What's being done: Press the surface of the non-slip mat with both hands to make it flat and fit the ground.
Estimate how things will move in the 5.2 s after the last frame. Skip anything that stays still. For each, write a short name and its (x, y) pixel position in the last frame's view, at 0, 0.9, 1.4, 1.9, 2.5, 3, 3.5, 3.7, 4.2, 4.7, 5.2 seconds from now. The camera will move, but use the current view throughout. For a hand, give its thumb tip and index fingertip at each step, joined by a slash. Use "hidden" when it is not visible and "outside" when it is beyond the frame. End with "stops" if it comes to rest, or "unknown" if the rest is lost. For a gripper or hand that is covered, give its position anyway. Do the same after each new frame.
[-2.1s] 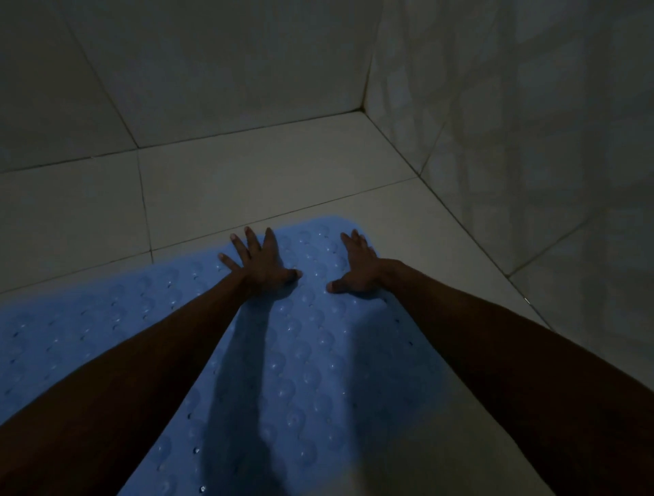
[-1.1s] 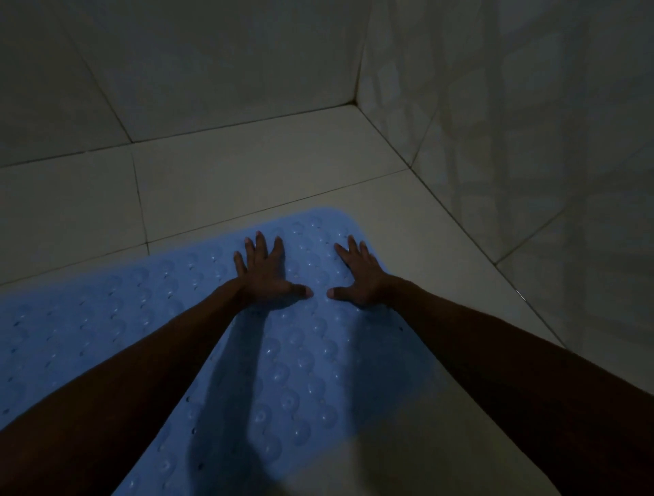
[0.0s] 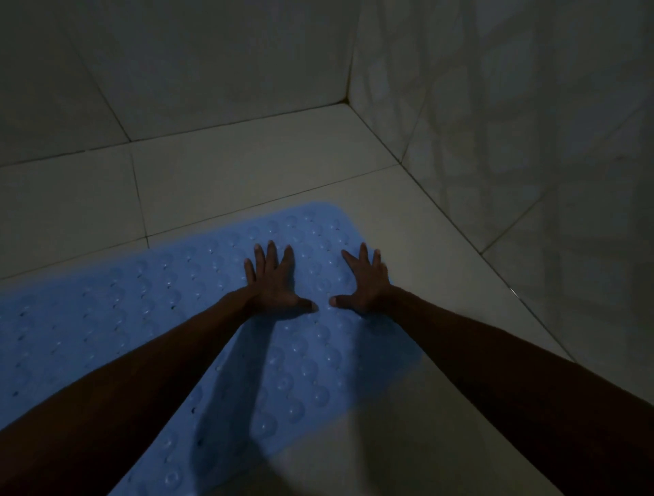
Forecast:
left hand: (320, 304)/(288, 244) (317, 311)/(295, 250) (329, 332)/(305, 261) (333, 336)/(308, 269) (336, 358)/(313, 273) (349, 381)/(322, 290) (347, 385)/(318, 284) (348, 386)/(318, 284) (376, 339)/(339, 271) stops
right hand: (328, 300)/(346, 247) (338, 321)/(352, 257) (341, 317)/(359, 271) (345, 341)/(358, 271) (353, 336)/(365, 283) (357, 367)/(368, 288) (359, 368)/(382, 284) (362, 367)/(389, 285) (388, 355)/(415, 287) (380, 357)/(412, 283) (389, 329)/(420, 283)

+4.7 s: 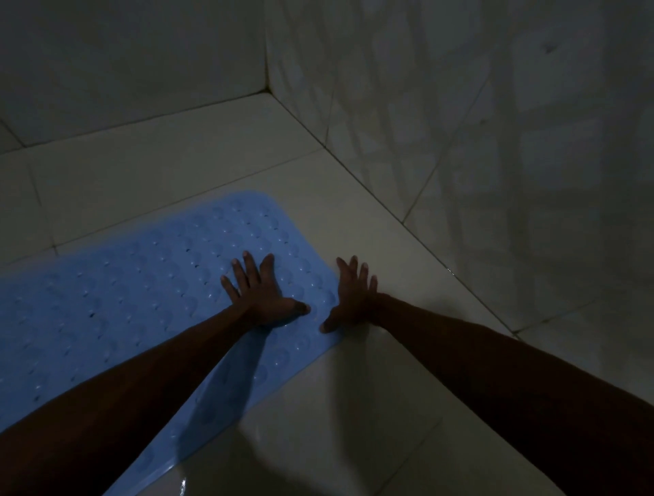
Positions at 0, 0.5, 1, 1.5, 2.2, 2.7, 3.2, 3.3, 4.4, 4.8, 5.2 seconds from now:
left hand: (311, 310)/(267, 254) (309, 311)/(265, 255) (302, 294)/(254, 248) (304, 292)/(233, 244) (287, 273)/(229, 237) (280, 260)/(229, 228) (277, 256)/(225, 220) (277, 257)/(225, 221) (265, 238)/(213, 219) (257, 224)/(204, 212) (254, 226)/(184, 199)
right hand: (317, 328)/(342, 257) (324, 302)/(350, 256) (326, 297)/(377, 249) (313, 284)/(377, 250) (302, 269)/(366, 242) (300, 266)/(346, 221) (290, 251)/(343, 225) (289, 254)/(343, 226) (281, 238)/(335, 207) (275, 228)/(315, 202) (270, 222)/(316, 201)

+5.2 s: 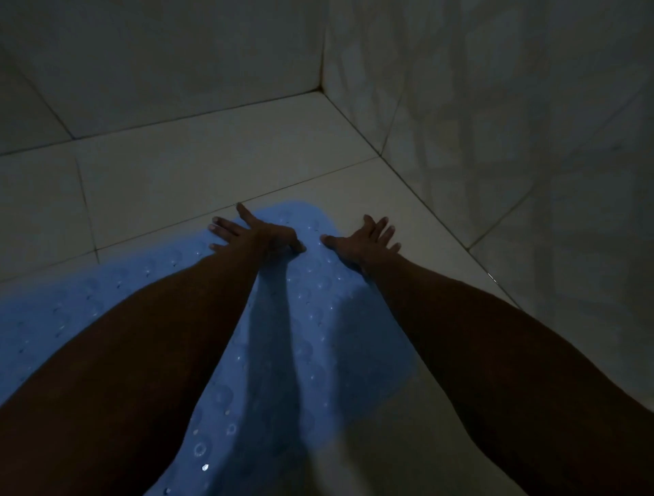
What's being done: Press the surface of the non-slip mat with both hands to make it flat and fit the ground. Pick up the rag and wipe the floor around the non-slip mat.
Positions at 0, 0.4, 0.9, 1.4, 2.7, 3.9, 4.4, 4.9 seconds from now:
left hand: (302, 242)/(231, 207) (302, 236)/(240, 212) (291, 226)/(239, 212) (281, 220)/(241, 196) (223, 210)/(224, 206) unknown
right hand: (320, 239)/(370, 218) (319, 236)/(365, 205) (312, 226)/(361, 206) (311, 227)/(354, 205) (334, 229)/(342, 215) unknown

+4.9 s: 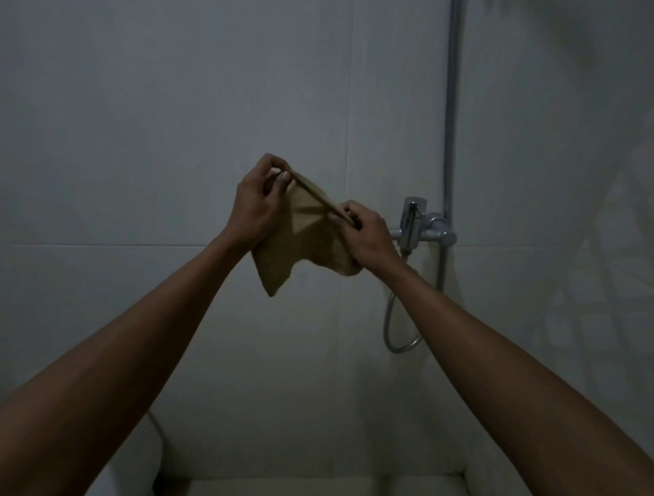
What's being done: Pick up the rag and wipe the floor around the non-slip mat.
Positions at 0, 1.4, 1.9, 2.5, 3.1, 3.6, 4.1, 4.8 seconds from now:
tan cleaning rag: (301, 227) (342, 495) outside (426, 495) outside outside outside outside
left hand: (287, 170)/(291, 173) (321, 489)/(323, 473) outside outside/(377, 493) outside outside outside outside
right hand: (330, 215)/(336, 225) outside/(343, 489) outside/(332, 491) outside/(413, 482) outside outside outside outside

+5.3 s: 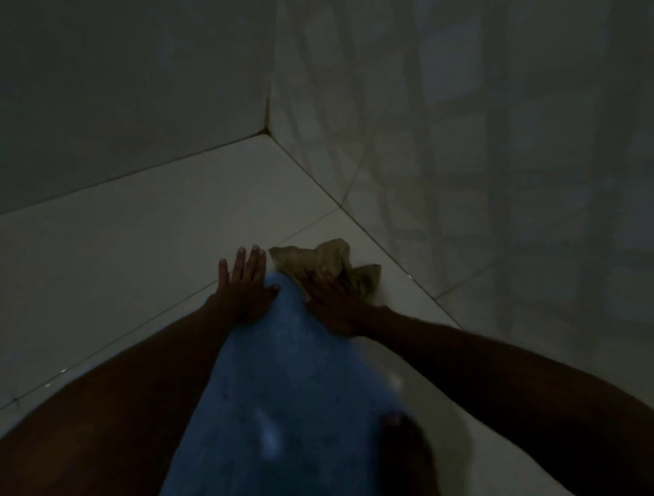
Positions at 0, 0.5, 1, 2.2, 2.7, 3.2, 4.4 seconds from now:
tan cleaning rag: (327, 269) (344, 265) (408, 299) (492, 380) (485, 460) outside outside
left hand: (279, 283)/(261, 250) (296, 310)/(282, 281) (308, 316)/(282, 289) (382, 411)/(357, 369) outside/(331, 439) outside outside
right hand: (300, 299)/(301, 270) (341, 290)/(330, 274) (388, 310)/(388, 294) (479, 402)/(472, 374) (461, 488)/(453, 445) outside outside

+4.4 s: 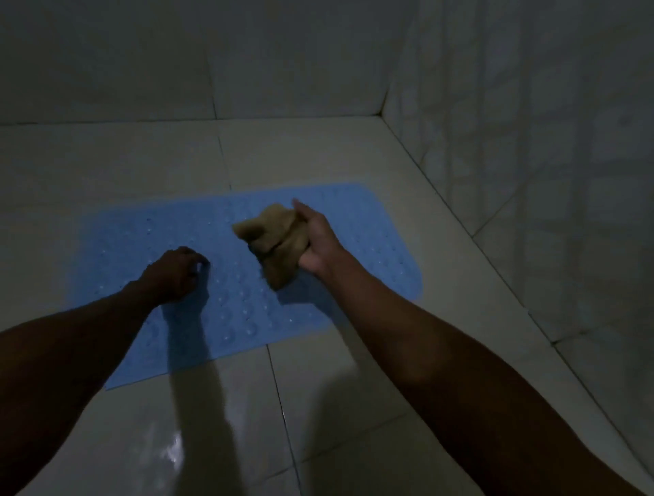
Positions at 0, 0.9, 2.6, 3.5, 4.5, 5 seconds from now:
tan cleaning rag: (276, 240) (228, 139) (25, 141) (138, 141) (36, 182) outside
left hand: (193, 276)/(203, 261) (180, 198)/(180, 197) outside (53, 186)/(49, 185) outside outside
right hand: (303, 199)/(279, 220) (218, 84)/(225, 95) outside (119, 151)/(136, 144) outside outside

